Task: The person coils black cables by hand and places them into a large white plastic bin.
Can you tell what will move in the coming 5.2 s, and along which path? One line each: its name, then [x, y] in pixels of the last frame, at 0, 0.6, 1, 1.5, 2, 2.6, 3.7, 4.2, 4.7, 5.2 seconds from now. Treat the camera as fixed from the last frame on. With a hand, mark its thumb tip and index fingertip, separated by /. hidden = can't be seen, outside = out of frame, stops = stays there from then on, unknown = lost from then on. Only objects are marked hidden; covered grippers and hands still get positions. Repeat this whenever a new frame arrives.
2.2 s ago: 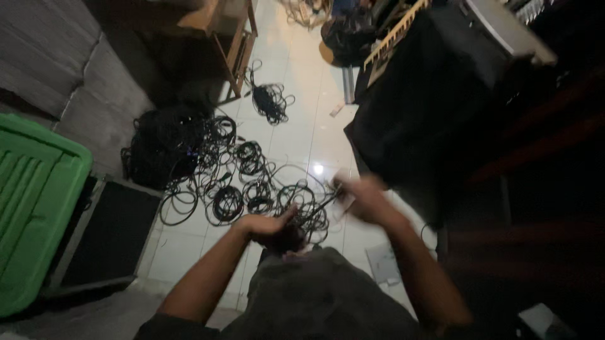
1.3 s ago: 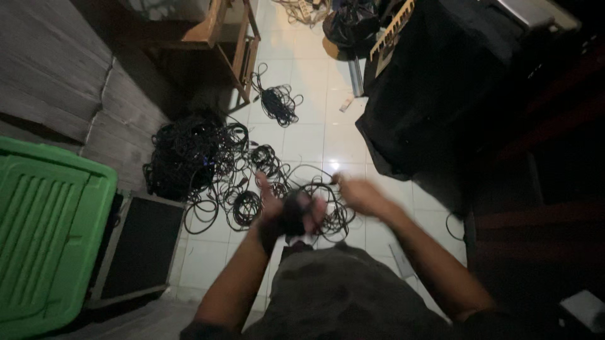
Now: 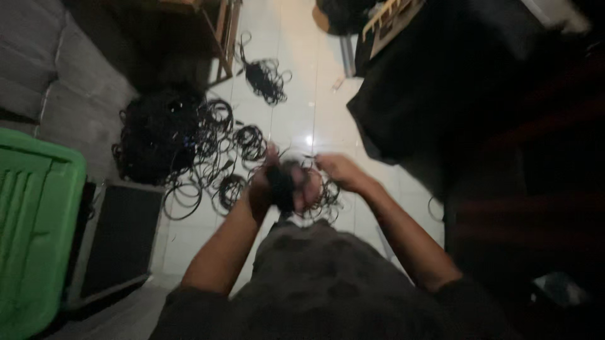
coiled black audio cable: [281, 188] [242, 103] [265, 98] [307, 101] [341, 89] [357, 95] [292, 225] [286, 236] [267, 233] [269, 235]
left hand: [269, 139]/[296, 180] [244, 83]/[265, 118] [262, 73]/[290, 107] [308, 64]/[319, 98] [350, 49]/[349, 95] [357, 51]/[381, 104] [267, 204]/[322, 221] [293, 207]/[315, 230] [275, 211]/[299, 217] [291, 214]/[299, 214]
right hand: [314, 170]/[317, 173] [292, 179]/[282, 171] [287, 163]/[291, 162] [333, 122]/[332, 116] [377, 93]/[371, 92] [365, 79]/[365, 74] [306, 168]/[309, 176] [325, 228]/[309, 221] [329, 249]/[320, 244] [337, 259]/[323, 251]

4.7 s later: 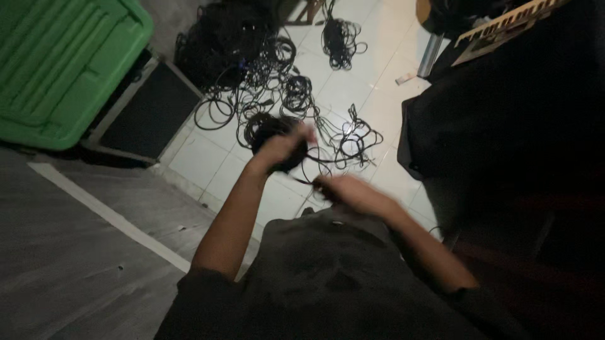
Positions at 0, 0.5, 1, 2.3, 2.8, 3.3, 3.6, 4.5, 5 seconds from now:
coiled black audio cable: [280, 144] [281, 143] [299, 132] [413, 173] [406, 172] [407, 182] [388, 105] [403, 120] [384, 90]
left hand: [297, 122]/[314, 146] [311, 128]/[316, 143] [306, 112]/[333, 152] [412, 129]/[438, 173] [402, 122]/[435, 166] [397, 138]/[415, 177] [382, 83]/[414, 97] [405, 84]/[440, 101] [393, 70]/[408, 96]
right hand: [325, 188]/[320, 182] [329, 197]/[320, 185] [350, 185]/[345, 174] [437, 124]/[431, 128] [430, 130]/[424, 129] [453, 131]/[453, 130] [425, 166]/[417, 161] [414, 110]/[403, 103] [404, 81]/[389, 101]

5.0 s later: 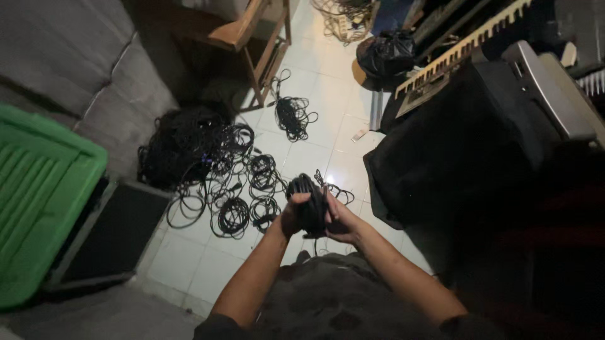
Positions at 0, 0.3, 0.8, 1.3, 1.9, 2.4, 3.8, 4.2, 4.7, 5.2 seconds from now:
coiled black audio cable: [308, 204] [316, 191] [363, 151] [392, 125] [388, 50] outside outside outside outside outside
left hand: [305, 194]/[330, 207] [304, 172]/[339, 198] [333, 127]/[391, 156] [369, 98]/[392, 125] [383, 48]/[371, 38] outside outside outside outside outside
right hand: [329, 186]/[320, 209] [342, 180]/[325, 198] [369, 152]/[353, 153] [398, 131]/[388, 120] [391, 59]/[398, 50] outside outside outside outside outside

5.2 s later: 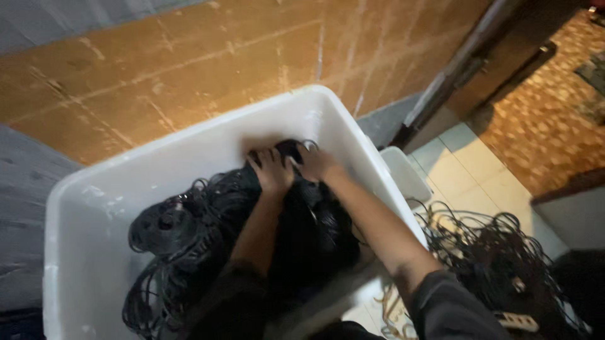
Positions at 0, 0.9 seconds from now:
coiled black audio cable: [284, 158] [320, 242]
left hand: [288, 161]/[272, 151] outside
right hand: [295, 164]/[302, 145] outside

